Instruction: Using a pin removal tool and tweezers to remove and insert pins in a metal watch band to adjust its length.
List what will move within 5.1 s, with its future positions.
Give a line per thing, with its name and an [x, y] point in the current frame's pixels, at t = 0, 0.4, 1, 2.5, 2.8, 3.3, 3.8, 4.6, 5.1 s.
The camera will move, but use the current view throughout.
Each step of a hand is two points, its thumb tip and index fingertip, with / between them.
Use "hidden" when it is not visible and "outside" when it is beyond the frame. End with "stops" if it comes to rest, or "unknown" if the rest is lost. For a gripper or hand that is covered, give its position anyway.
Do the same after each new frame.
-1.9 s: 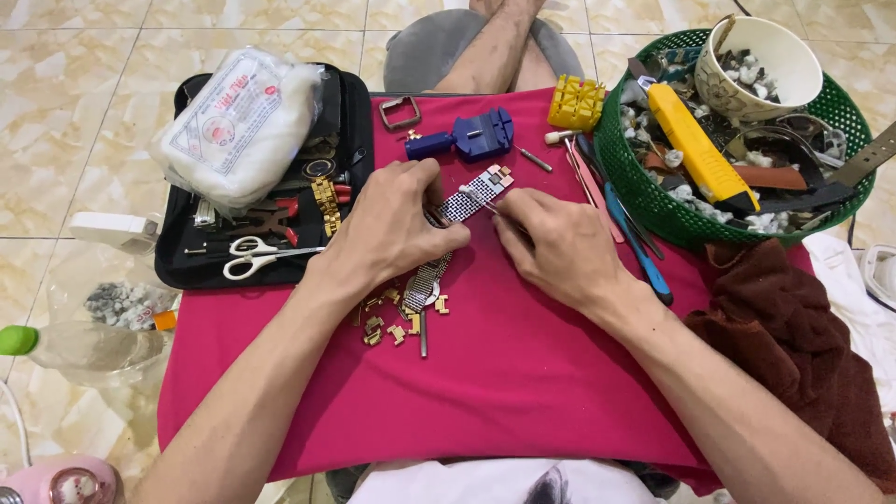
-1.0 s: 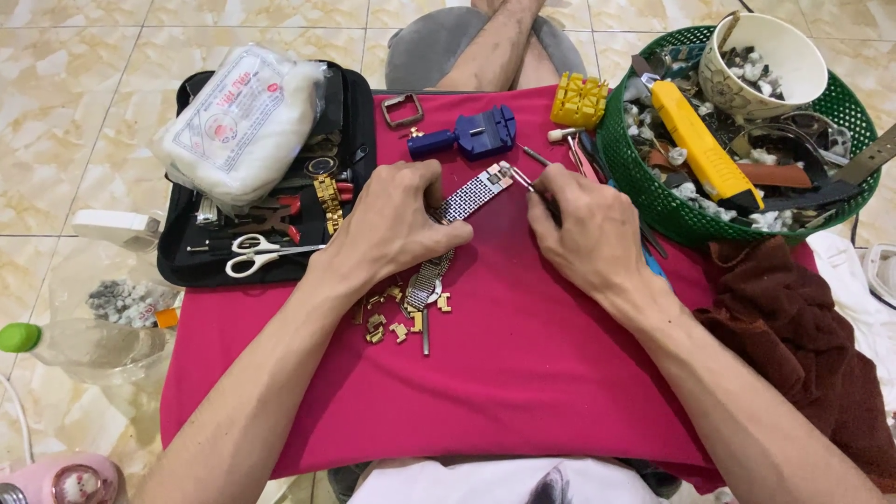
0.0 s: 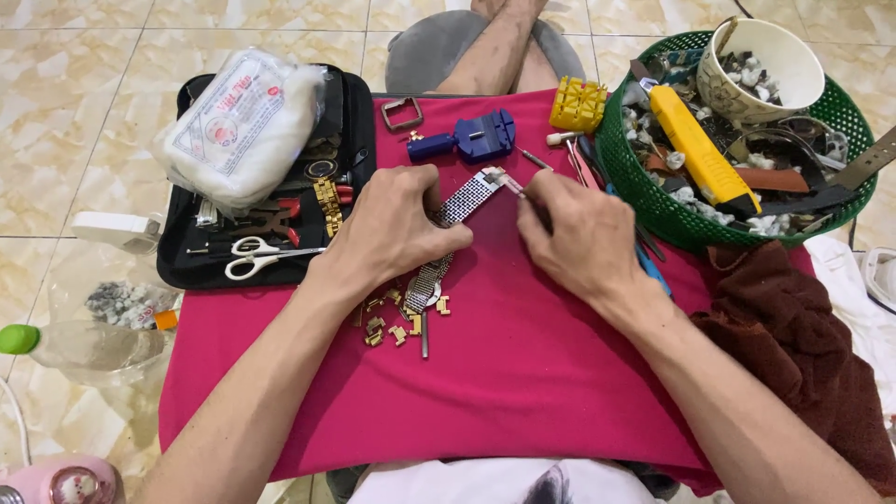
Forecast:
metal tweezers with cotton tip: [531, 203] [519, 210] [522, 198] [517, 208] [516, 209] [521, 206] [533, 195] [499, 219] [523, 195]
left hand: [467, 231]/[434, 217] [466, 231]/[440, 209] [459, 228]/[456, 185] [463, 217]/[476, 184] [466, 219]/[476, 183] [472, 215]/[460, 182] [470, 211]/[447, 196] stops
right hand: [524, 204]/[531, 198] [510, 209]/[512, 204] [517, 197]/[526, 194] [508, 207]/[515, 199] [504, 209]/[512, 204] [508, 206]/[518, 202] [527, 198]/[539, 194] [491, 223]/[501, 214] [511, 193]/[524, 192]

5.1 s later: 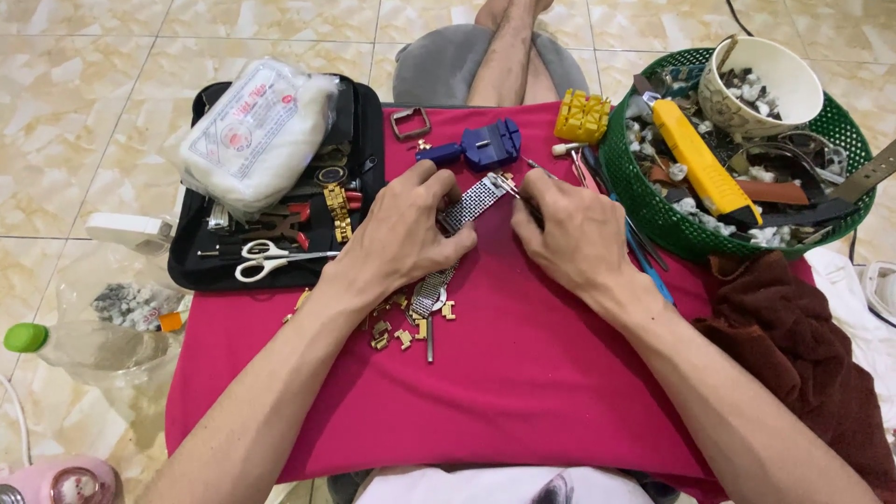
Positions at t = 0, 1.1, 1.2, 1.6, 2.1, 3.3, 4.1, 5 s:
silver metal watch band piece: [472, 203] [480, 192] [475, 187] [479, 186] [482, 185] [416, 160] [399, 182] [396, 182]
metal tweezers with cotton tip: [528, 204] [544, 198] [543, 199] [505, 221] [504, 217] [545, 194] [555, 201] [555, 201]
left hand: [475, 225]/[455, 204] [465, 217]/[453, 187] [459, 217]/[451, 189] [459, 208]/[454, 209] [466, 205]/[457, 208] [438, 162]/[431, 179] [414, 140]/[416, 165] [409, 141]/[413, 169]
right hand: [516, 202]/[529, 201] [537, 201]/[546, 197] [534, 201]/[545, 198] [492, 222]/[502, 220] [494, 221]/[502, 217] [538, 193]/[547, 176] [479, 239]/[465, 232] [421, 206]/[433, 192]

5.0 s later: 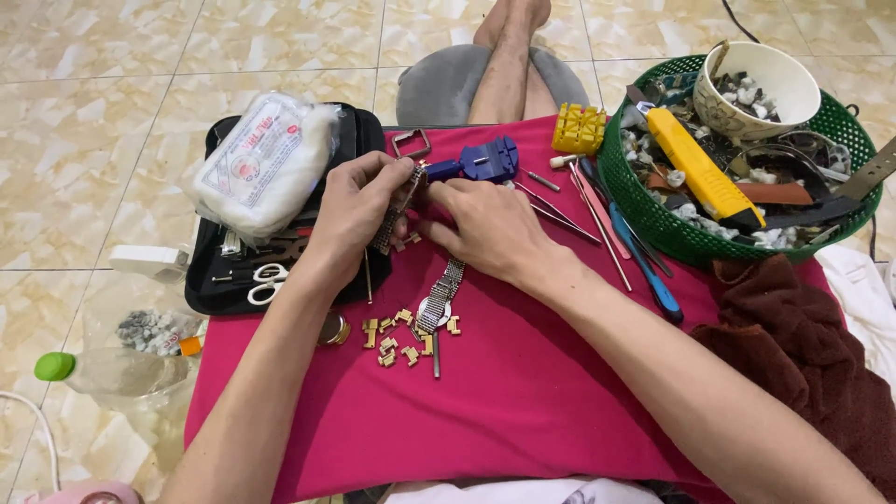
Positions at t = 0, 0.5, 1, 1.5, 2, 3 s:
right hand: [425, 225]/[436, 210] [421, 215]/[436, 207] [417, 208]/[434, 205] [415, 197]/[428, 198] [433, 205]/[434, 202] [400, 277]/[385, 279]

